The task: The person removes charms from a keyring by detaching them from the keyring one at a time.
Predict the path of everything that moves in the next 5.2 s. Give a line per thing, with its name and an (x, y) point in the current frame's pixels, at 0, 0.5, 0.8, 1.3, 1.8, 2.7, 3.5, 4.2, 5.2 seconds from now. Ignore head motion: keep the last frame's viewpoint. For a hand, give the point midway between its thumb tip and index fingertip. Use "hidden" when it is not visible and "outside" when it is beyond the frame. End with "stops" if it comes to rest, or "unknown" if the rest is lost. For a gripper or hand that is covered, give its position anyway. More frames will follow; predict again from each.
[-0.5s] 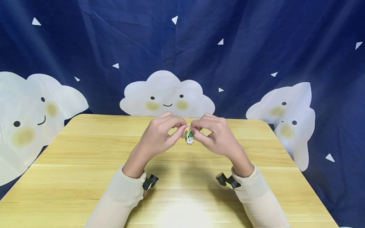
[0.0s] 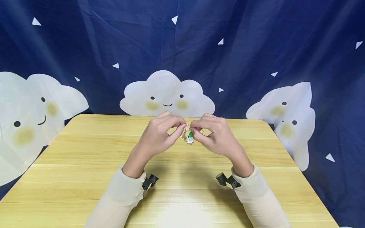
small metal key on a ring: (184, 134) (185, 134) (185, 134) (184, 133) (181, 131) (169, 139) (171, 140) (173, 138) (172, 136)
green and white charm: (190, 134) (191, 134) (191, 134) (190, 135) (190, 135) (181, 140) (181, 137) (184, 136) (181, 137)
left hand: (184, 125) (184, 127) (184, 127) (182, 125) (180, 124) (169, 133) (171, 137) (173, 135) (171, 131)
right hand: (192, 130) (192, 130) (192, 130) (192, 130) (191, 130) (180, 138) (178, 133) (182, 133) (186, 128)

